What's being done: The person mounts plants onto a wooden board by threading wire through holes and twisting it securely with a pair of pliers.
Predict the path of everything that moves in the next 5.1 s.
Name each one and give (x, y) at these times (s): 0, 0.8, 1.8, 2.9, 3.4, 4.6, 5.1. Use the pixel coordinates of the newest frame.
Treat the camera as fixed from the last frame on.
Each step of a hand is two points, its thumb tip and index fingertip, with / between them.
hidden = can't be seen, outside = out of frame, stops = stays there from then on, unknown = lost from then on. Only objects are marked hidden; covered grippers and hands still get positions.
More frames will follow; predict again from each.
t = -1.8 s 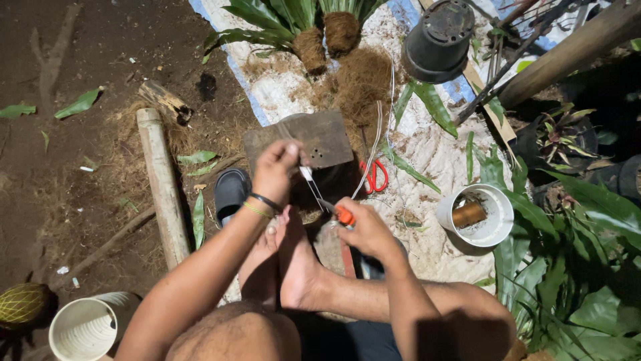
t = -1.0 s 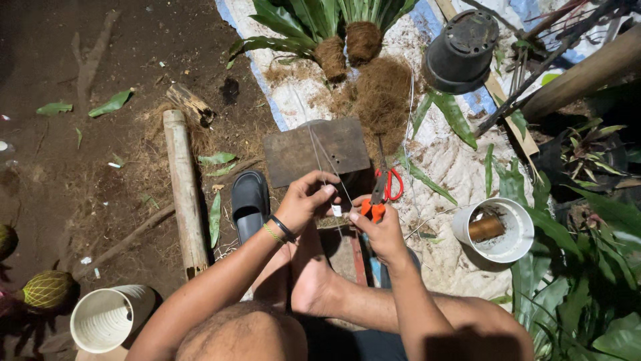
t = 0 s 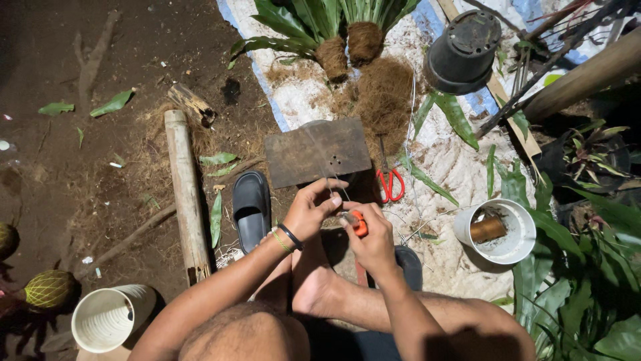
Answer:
orange-handled pliers: (357, 223) (406, 196) (413, 191) (422, 187) (371, 201) (385, 199) (363, 207)
long thin metal wire: (330, 186) (379, 196) (364, 234) (376, 203) (323, 162) (363, 181) (312, 133)
left hand: (340, 199)/(345, 186) (374, 199)/(379, 194) (373, 233)/(384, 222) (368, 184)/(369, 189) (318, 152)/(322, 162) (363, 191)/(351, 200) (217, 43)/(235, 55)
right hand: (345, 221)/(348, 208) (388, 193)/(389, 191) (392, 183)/(395, 186) (409, 181)/(408, 180) (367, 210)/(375, 191) (379, 202)/(385, 193) (350, 211)/(361, 207)

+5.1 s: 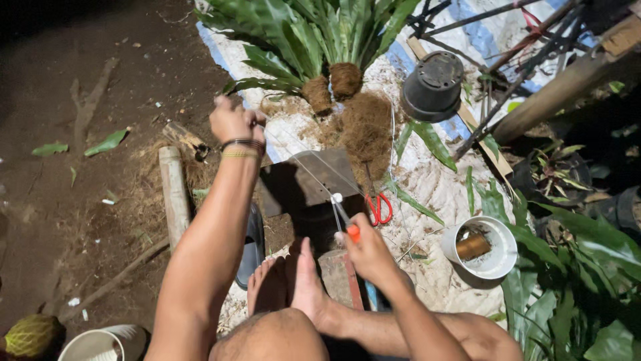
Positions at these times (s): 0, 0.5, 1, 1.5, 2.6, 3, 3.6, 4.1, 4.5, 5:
orange-handled pliers: (352, 230) (373, 247) (397, 238) (377, 239) (389, 253) (417, 218) (418, 224) (385, 233) (347, 248) (360, 239)
long thin metal wire: (301, 163) (155, 86) (234, 65) (266, 199) (347, 192) (332, 224) (317, 260) (326, 265) (320, 270) (330, 248)
left hand: (214, 88)/(229, 99) (10, 32)/(11, 34) (220, 40)/(224, 32) (346, 196)/(348, 179) (349, 255)/(357, 246) (364, 296)/(362, 282) (318, 268)/(325, 268) (298, 288)/(304, 291) (349, 211)/(354, 198) (330, 207)/(331, 210)
right hand: (340, 234)/(350, 230) (366, 250)/(367, 251) (390, 238)/(388, 228) (374, 246)/(366, 229) (385, 260)/(371, 248) (414, 214)/(407, 202) (403, 219)/(409, 215) (368, 229)/(373, 224) (329, 254)/(331, 253) (355, 244)/(351, 233)

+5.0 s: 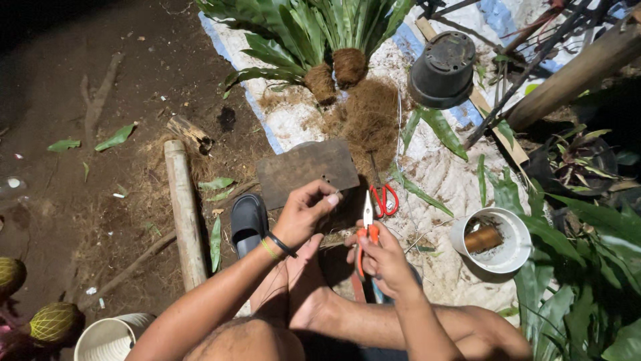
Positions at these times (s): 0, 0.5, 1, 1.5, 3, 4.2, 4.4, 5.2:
orange-handled pliers: (368, 231) (361, 276) (367, 288) (366, 293) (372, 164) (371, 197) (360, 207) (357, 215)
long thin metal wire: (335, 241) (373, 226) (381, 227) (370, 232) (343, 134) (336, 156) (339, 169) (191, 266)
left hand: (335, 199)/(337, 202) (339, 231)/(341, 233) (340, 245)/(343, 247) (339, 250)/(341, 253) (349, 130)/(339, 134) (337, 154)/(338, 158) (343, 169)/(343, 168) (342, 184)/(343, 178)
right hand: (362, 237)/(358, 225) (373, 281)/(349, 270) (384, 297)/(355, 284) (382, 301)/(352, 291) (358, 172)/(371, 171) (365, 208)/(354, 196) (364, 218)/(342, 213) (360, 216)/(337, 216)

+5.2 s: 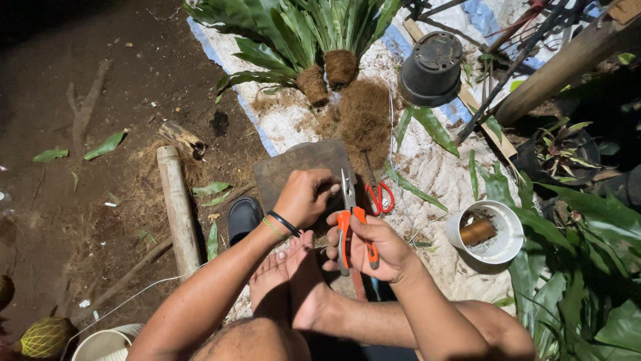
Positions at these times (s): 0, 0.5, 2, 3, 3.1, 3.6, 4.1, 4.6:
orange-handled pliers: (352, 217) (351, 224) (345, 239) (340, 243) (341, 243) (348, 250) (351, 240) (351, 242)
long thin metal wire: (185, 276) (186, 256) (164, 180) (165, 197) (166, 195) (166, 201) (167, 193) (173, 188)
left hand: (335, 187)/(336, 181) (332, 193)/(331, 189) (315, 208)/(321, 200) (319, 210)/(324, 205) (319, 211)/(324, 206) (325, 206)/(321, 203) (328, 210)/(327, 207) (329, 215)/(327, 210)
right hand: (354, 217)/(332, 219) (353, 220)/(333, 228) (350, 240)/(324, 243) (344, 238)/(326, 247) (345, 238)/(326, 247) (343, 262)/(336, 247) (342, 248)/(340, 233) (341, 248)/(345, 239)

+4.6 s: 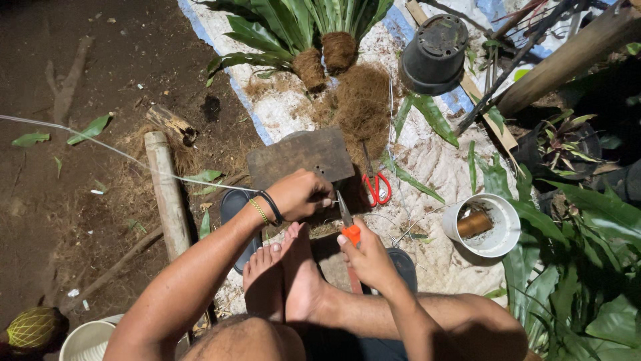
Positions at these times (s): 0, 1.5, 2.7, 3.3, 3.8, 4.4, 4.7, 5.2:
orange-handled pliers: (350, 232) (363, 175) (355, 166) (361, 170) stops
long thin metal wire: (165, 174) (313, 168) (314, 166) (312, 166) (223, 104) (151, 183) (205, 226) (219, 249)
left hand: (328, 204)/(326, 199) (303, 161)/(308, 158) (308, 161)/(309, 144) (304, 161)/(315, 140) (297, 170)/(310, 165) (310, 194)/(307, 166) (307, 198)/(309, 171) (314, 194)/(310, 176)
right hand: (339, 238)/(343, 228) (341, 186)/(362, 170) (331, 182)/(357, 158) (331, 180)/(360, 166) stops

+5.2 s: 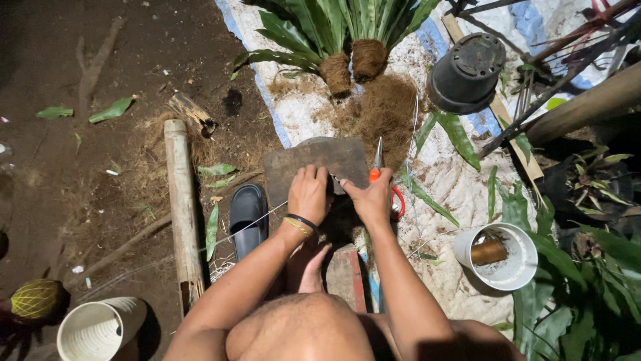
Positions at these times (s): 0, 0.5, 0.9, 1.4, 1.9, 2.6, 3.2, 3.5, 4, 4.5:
orange-handled pliers: (376, 173) (376, 172) (375, 170) (374, 168) (360, 198) (366, 181) (357, 189) (356, 194) stops
long thin metal wire: (225, 239) (333, 179) (331, 176) (332, 175) (182, 215) (242, 239) (198, 228) (227, 235) (193, 262) (318, 175)
dark wooden board with holes: (317, 171) (317, 171) (317, 171) (316, 165) (321, 155) (315, 160) (323, 151) stops
left hand: (326, 195)/(324, 176) (328, 192)/(323, 178) (327, 192)/(322, 176) (329, 210)/(323, 176) (301, 183)/(312, 166) (325, 192)/(310, 179) (321, 180)/(313, 163) (319, 183)/(308, 172) (310, 182)/(306, 171) (308, 188)/(311, 179)
right hand: (343, 182)/(376, 172) (344, 180)/(376, 172) (343, 178)/(376, 168) (342, 175)/(375, 167) (333, 194)/(361, 190) (335, 196)/(364, 163) (330, 208)/(362, 181) (327, 210)/(360, 175) stops

